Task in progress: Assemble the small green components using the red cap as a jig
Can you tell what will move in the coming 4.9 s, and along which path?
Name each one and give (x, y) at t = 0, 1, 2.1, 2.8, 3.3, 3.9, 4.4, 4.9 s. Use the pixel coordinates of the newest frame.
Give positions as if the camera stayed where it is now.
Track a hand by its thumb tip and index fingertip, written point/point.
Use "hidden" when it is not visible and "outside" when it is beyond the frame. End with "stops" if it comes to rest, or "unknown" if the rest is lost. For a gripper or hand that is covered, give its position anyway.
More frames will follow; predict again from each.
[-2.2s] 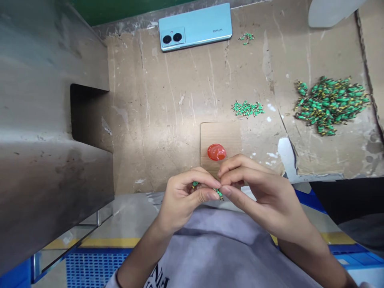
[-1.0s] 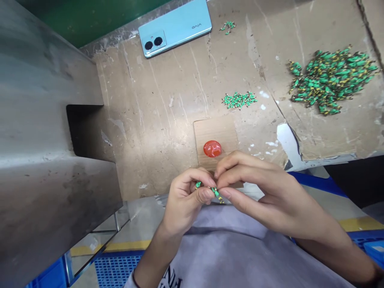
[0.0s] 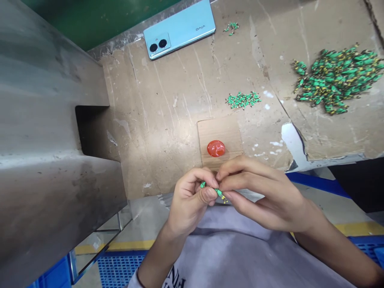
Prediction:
green and gold toy figure: (221, 194) (222, 203) (230, 212) (235, 219) (235, 213) (230, 203) (224, 195) hidden
green and gold toy figure: (203, 185) hidden hidden hidden hidden (201, 203) (203, 195) (175, 176)
left hand: (220, 189)/(213, 193) (228, 212)/(218, 206) (248, 231)/(222, 215) (242, 232)/(225, 222) (251, 231)/(235, 211) (229, 206)/(231, 210) (227, 198)/(221, 206) (185, 173)/(180, 163)
right hand: (226, 190)/(222, 202) (222, 206)/(223, 209) unknown

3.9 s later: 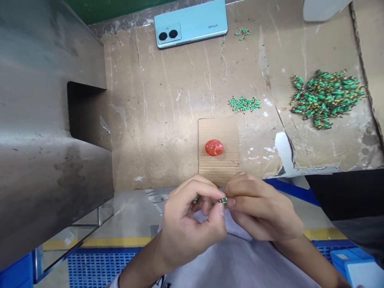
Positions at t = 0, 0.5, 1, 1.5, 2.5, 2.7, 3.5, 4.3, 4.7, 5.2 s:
green and gold toy figure: (224, 201) (218, 193) hidden hidden hidden hidden hidden hidden hidden hidden
green and gold toy figure: (196, 199) (198, 192) (173, 169) (183, 178) (198, 176) (199, 177) (210, 183) (208, 185) (204, 180) (198, 174)
tiny green toy limb: hidden hidden hidden hidden hidden hidden (221, 179) (222, 182) (227, 151) (224, 152)
left hand: (223, 203)/(226, 206) (220, 196)/(215, 203) (185, 166)/(180, 156) (192, 176)/(188, 172) (207, 178)/(207, 177) (208, 178)/(208, 178) (218, 182)/(224, 182) (220, 183)/(221, 183) (215, 184)/(217, 184) (202, 174)/(205, 170)
right hand: (231, 204)/(223, 214) (226, 197)/(223, 206) (351, 87)/(348, 89) (266, 111)/(262, 112) (260, 112)/(259, 113) (257, 112)/(259, 110) (226, 181)/(234, 190) (220, 179)/(223, 187) (230, 151)/(231, 154) (225, 151)/(226, 155)

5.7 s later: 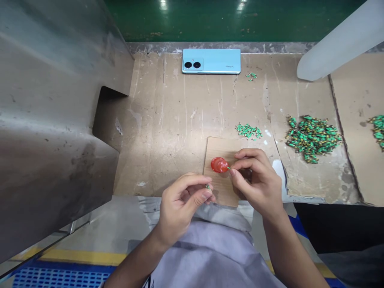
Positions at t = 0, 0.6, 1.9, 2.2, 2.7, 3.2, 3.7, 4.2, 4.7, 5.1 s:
green and gold toy figure: (209, 187) (216, 194) (224, 201) (224, 203) (225, 203) (227, 206) (228, 206) (227, 212) (228, 215) (228, 216)
tiny green toy limb: (229, 169) (234, 178) hidden hidden hidden hidden hidden hidden hidden hidden
left hand: (212, 190)/(214, 183) (218, 195)/(218, 192) (235, 206)/(226, 201) (234, 209)/(228, 202) (234, 210)/(228, 201) (234, 210)/(227, 206) (233, 209)/(227, 207) (233, 216)/(231, 213) (231, 221)/(232, 216) (232, 219)/(229, 215)
right hand: (229, 169)/(230, 172) (236, 181)/(236, 184) (227, 199)/(227, 204) (228, 199)/(227, 205) (227, 200)/(228, 205) (228, 201)/(227, 208) (228, 201)/(229, 209) (226, 206)/(231, 214) (227, 209)/(231, 218) (231, 213)/(231, 220)

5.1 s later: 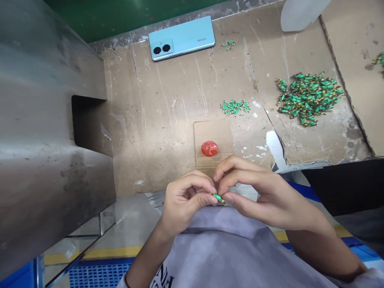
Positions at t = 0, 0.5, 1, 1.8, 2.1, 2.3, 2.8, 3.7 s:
green and gold toy figure: (218, 198) (217, 198) (220, 198) (218, 207) (215, 212) (217, 213) (216, 216) (221, 206)
left hand: (222, 200)/(219, 197) (225, 199)/(219, 199) (228, 210)/(218, 202) (225, 211)/(215, 211) (225, 218)/(214, 216) (234, 224)/(213, 214) (225, 223)/(215, 221) (218, 205)/(223, 208)
right hand: (222, 194)/(222, 201) (217, 204)/(222, 205) (219, 203)/(218, 203) (218, 207)/(216, 215) (216, 217)/(214, 225) (217, 219)/(213, 227) (221, 222)/(216, 228) (223, 209)/(221, 218)

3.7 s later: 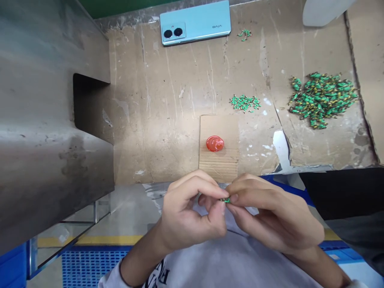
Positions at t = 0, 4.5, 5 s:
right hand: (226, 204)/(226, 212) (269, 106)/(265, 105) (272, 104)/(266, 111)

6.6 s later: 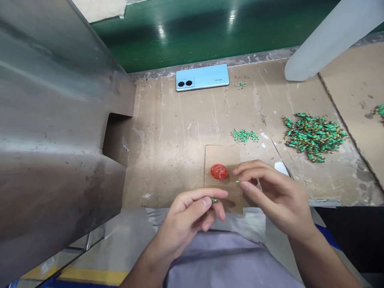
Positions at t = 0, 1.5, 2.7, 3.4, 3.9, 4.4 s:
tiny green toy limb: (238, 182) (229, 174) (228, 174) (245, 179) stops
green and gold toy figure: (214, 201) (201, 199) (207, 200) (209, 200) (213, 205) (213, 208)
left hand: (216, 199)/(228, 197) (206, 200)/(205, 202) (215, 199)/(209, 198) (215, 200)/(211, 195) (219, 204)/(214, 201) (220, 208)/(215, 200)
right hand: (238, 182)/(238, 188) (229, 175)/(231, 179) (229, 175)/(229, 178) (248, 179)/(247, 181) stops

